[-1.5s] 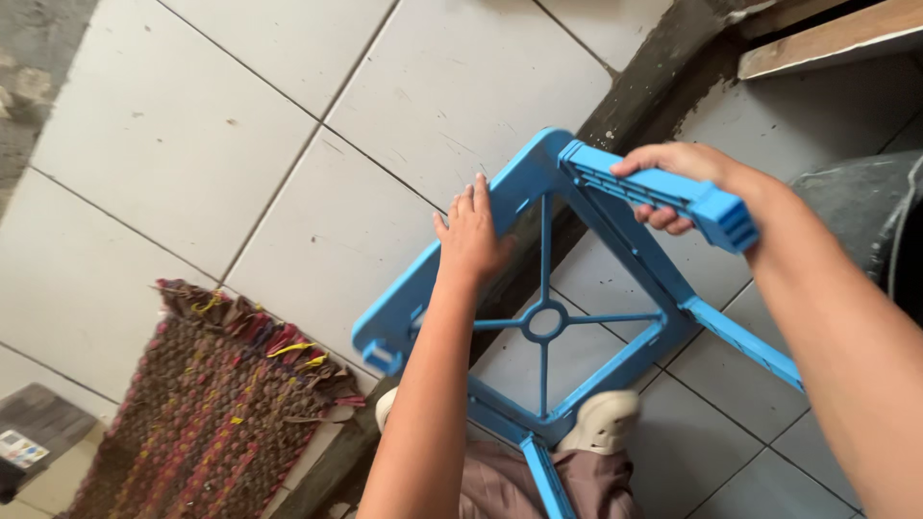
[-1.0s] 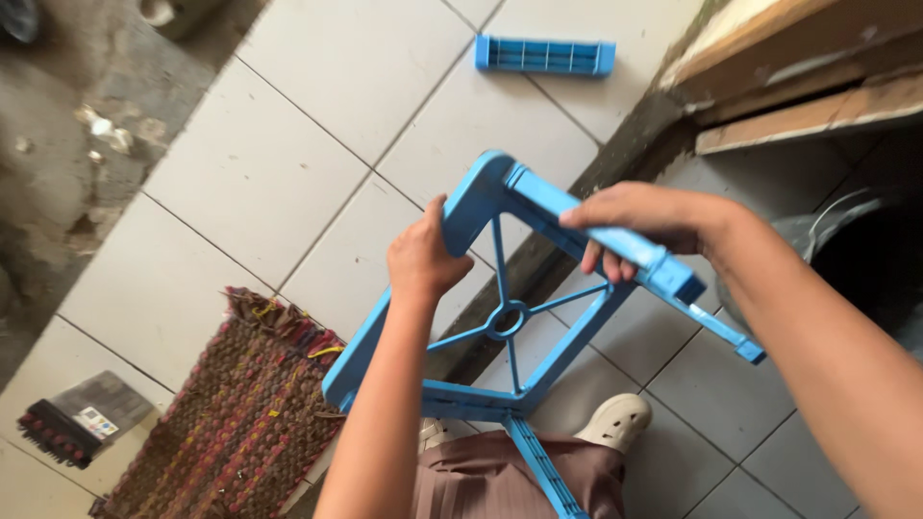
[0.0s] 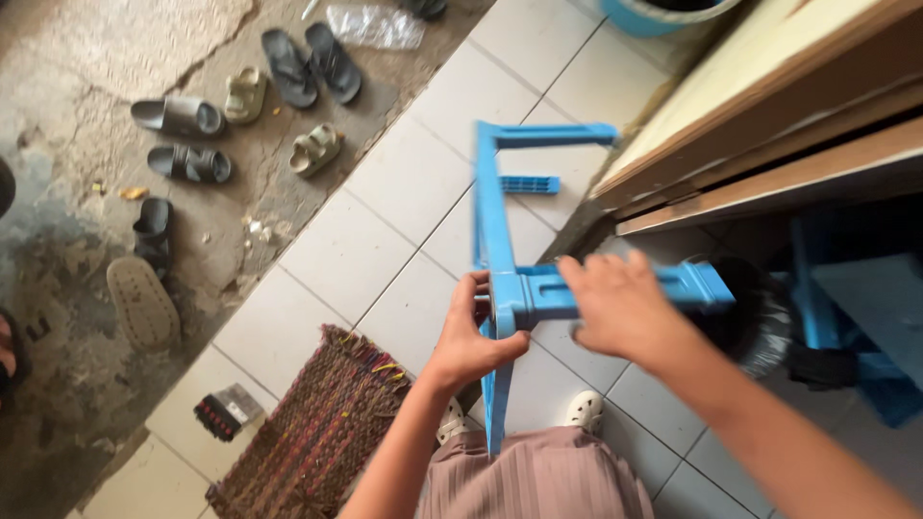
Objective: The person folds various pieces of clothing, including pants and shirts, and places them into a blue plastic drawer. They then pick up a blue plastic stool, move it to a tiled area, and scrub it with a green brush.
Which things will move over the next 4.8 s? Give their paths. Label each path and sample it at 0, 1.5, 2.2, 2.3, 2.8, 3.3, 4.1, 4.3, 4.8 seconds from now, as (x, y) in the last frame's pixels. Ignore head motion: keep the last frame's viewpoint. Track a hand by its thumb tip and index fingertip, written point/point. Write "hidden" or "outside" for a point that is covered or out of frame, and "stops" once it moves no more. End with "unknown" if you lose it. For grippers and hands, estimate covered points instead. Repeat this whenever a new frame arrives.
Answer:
blue plastic stool frame with three legs: (498, 281) outside outside outside outside outside (559, 330) (506, 74) outside
green hand brush with black bristles: hidden outside outside outside outside outside (828, 330) (698, 54) outside
left hand: (523, 333)/(499, 275) outside/(834, 499) outside outside outside outside outside/(351, 406) (327, 286)/(321, 185) outside
right hand: (576, 322)/(567, 271) outside outside outside outside outside (777, 280)/(788, 255) (702, 76)/outside outside

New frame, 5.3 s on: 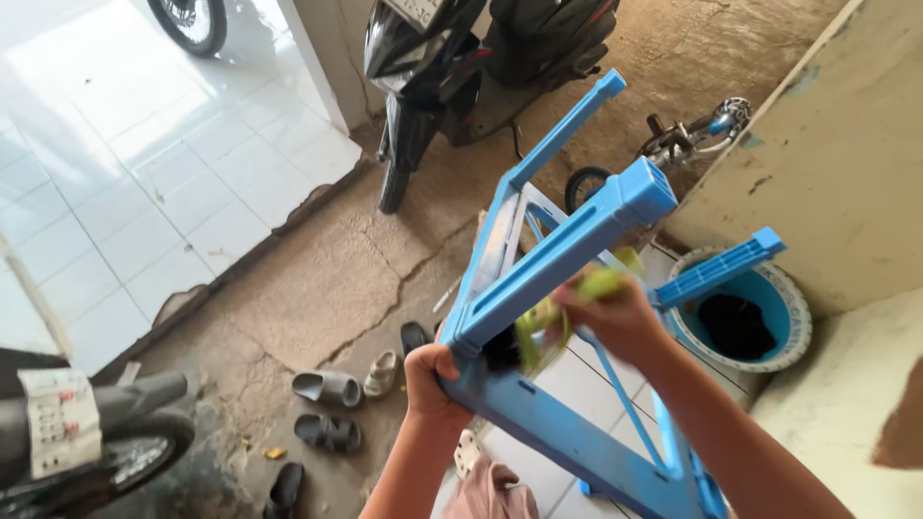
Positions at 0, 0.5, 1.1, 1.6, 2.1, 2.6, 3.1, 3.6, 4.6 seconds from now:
blue plastic stool frame with three legs: (584, 332) (568, 263) (575, 227) (574, 227) (570, 234) (565, 259) (549, 253) (561, 239) (559, 239)
green hand brush with black bristles: (555, 314) (551, 193) (581, 151) (569, 150) (575, 180) (561, 193) (543, 194) (554, 208) (559, 181)
left hand: (449, 362)/(480, 300) (438, 291)/(484, 254) (460, 266)/(492, 230) (461, 268)/(498, 232) (464, 275)/(490, 240) (473, 270)/(492, 253) (468, 270)/(488, 239) (469, 272)/(488, 240) (488, 299)/(497, 259)
right hand: (566, 299)/(563, 296) (542, 199)/(540, 197) (565, 158)/(567, 146) (574, 151)/(569, 148) (578, 197)/(579, 197) (562, 225)/(566, 226) (543, 225)/(548, 222) (551, 226)/(550, 213) (532, 196)/(541, 201)

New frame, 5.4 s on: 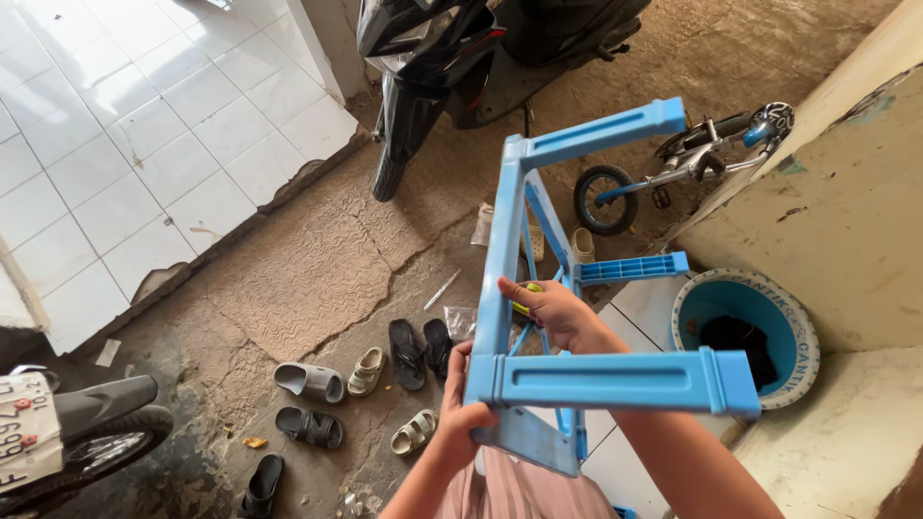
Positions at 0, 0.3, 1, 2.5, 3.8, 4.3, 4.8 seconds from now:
blue plastic stool frame with three legs: (537, 320) (562, 288) (639, 247) (625, 386) (673, 392) stops
green hand brush with black bristles: (525, 297) (543, 283) (596, 263) (530, 303) (601, 193) (625, 182) (594, 224)
left hand: (484, 412)/(483, 342) (454, 313)/(451, 269) (698, 246)/(617, 229) (472, 324)/(523, 363) (493, 321)/(551, 362) (507, 320)/(564, 363) (516, 312)/(568, 355)
right hand: (501, 280)/(502, 306) (512, 272)/(507, 281) (571, 259)/(579, 244) (533, 304)/(559, 298) (593, 193)/(616, 193) (626, 181)/(648, 180) (601, 225)/(608, 231)

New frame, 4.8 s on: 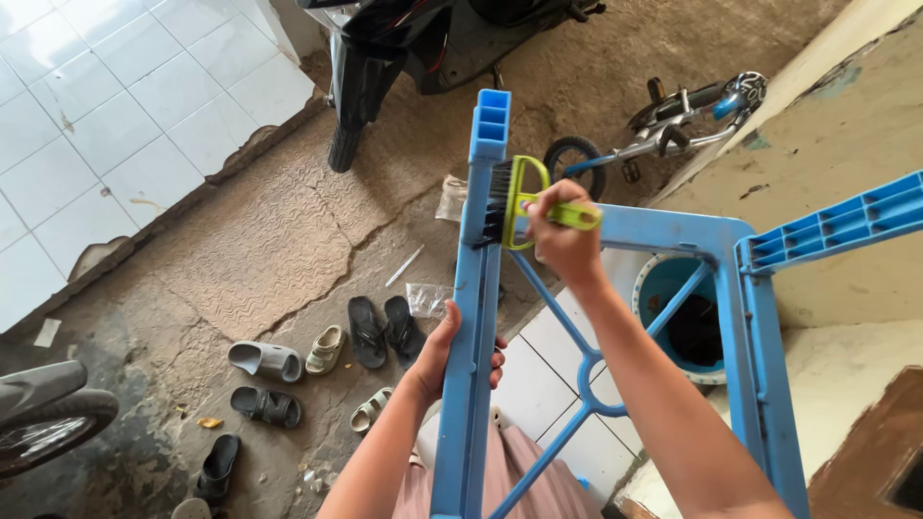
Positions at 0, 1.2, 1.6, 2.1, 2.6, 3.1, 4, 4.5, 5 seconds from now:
blue plastic stool frame with three legs: (609, 383) (617, 381) (615, 381) (638, 384) (621, 370) (598, 365) (560, 389) (545, 385) (525, 368)
green hand brush with black bristles: (526, 205) (584, 217) (660, 136) (606, 117) (588, 178) (573, 241) (522, 266) (498, 315) (507, 292)
left hand: (443, 300)/(501, 345) (460, 293)/(514, 341) (455, 294)/(510, 342) (475, 288)/(527, 340) (475, 279)/(519, 328) (479, 303)/(500, 328) (454, 297)/(476, 325) (449, 295)/(468, 322) (415, 289)/(437, 314)
right hand: (534, 206)/(540, 213) (576, 228)/(586, 241) (646, 141)/(653, 148) (580, 125)/(582, 117) (606, 187)/(613, 172) (592, 249)/(597, 243) (512, 285)/(516, 291) (491, 324)/(492, 320) (492, 297)/(489, 296)

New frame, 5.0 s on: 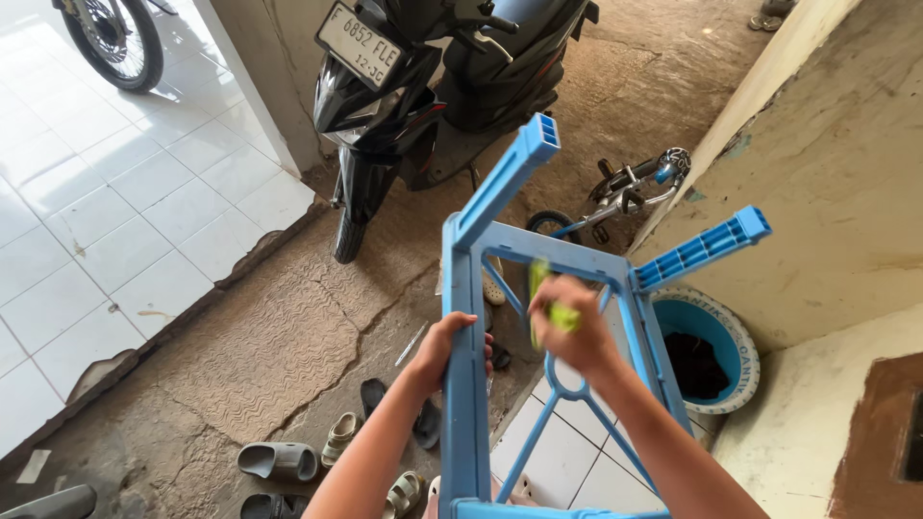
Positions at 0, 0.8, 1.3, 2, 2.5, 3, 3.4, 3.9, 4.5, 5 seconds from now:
blue plastic stool frame with three legs: (568, 369) (536, 287) (514, 255) (549, 278) (558, 276) (577, 287) (593, 308) (619, 315) (643, 309) (595, 313)
green hand brush with black bristles: (547, 304) (574, 295) (571, 322) (638, 223) (600, 290) (600, 233) (580, 250) (595, 255) (630, 236) (579, 308)
left hand: (470, 318)/(488, 339) (442, 293)/(461, 294) (426, 295)/(445, 276) (475, 324)/(490, 307) (469, 323)/(487, 306) (474, 347)/(492, 327) (426, 360)/(497, 339) (388, 250)/(491, 297) (495, 355)/(559, 305) (475, 367)/(517, 352)
right hand: (536, 310)/(534, 309) (580, 297)/(584, 283) (568, 325)/(563, 317) (633, 246)/(633, 238) (595, 292)/(599, 288) (578, 225)/(591, 231) (586, 229)/(582, 246) (601, 234)/(597, 247) (604, 245)/(620, 219) (592, 321)/(603, 318)

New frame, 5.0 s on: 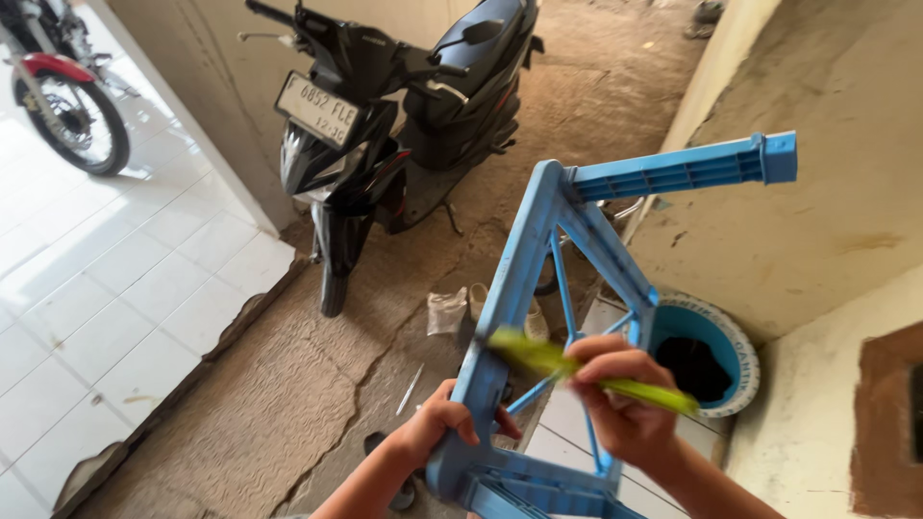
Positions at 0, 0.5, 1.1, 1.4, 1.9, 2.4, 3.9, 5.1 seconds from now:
blue plastic stool frame with three legs: (577, 355) (550, 381) (523, 382) (514, 376) (497, 342) (493, 341) (488, 333) (471, 310)
green hand brush with black bristles: (555, 362) (496, 306) (474, 299) (491, 243) (491, 272) (483, 262) (501, 253) (517, 339)
left hand: (464, 431)/(507, 404) (435, 427)/(485, 386) (432, 448)/(473, 406) (431, 447)/(468, 403) (412, 423)/(446, 374) (423, 432)/(453, 378) (419, 420)/(448, 370) (413, 396)/(431, 347)
right hand: (571, 372)/(579, 370) (505, 311)/(505, 300) (477, 289)/(477, 286) (500, 252)/(504, 246) (498, 281)/(497, 276) (490, 267)/(488, 263) (511, 256)/(505, 252) (518, 335)/(521, 329)

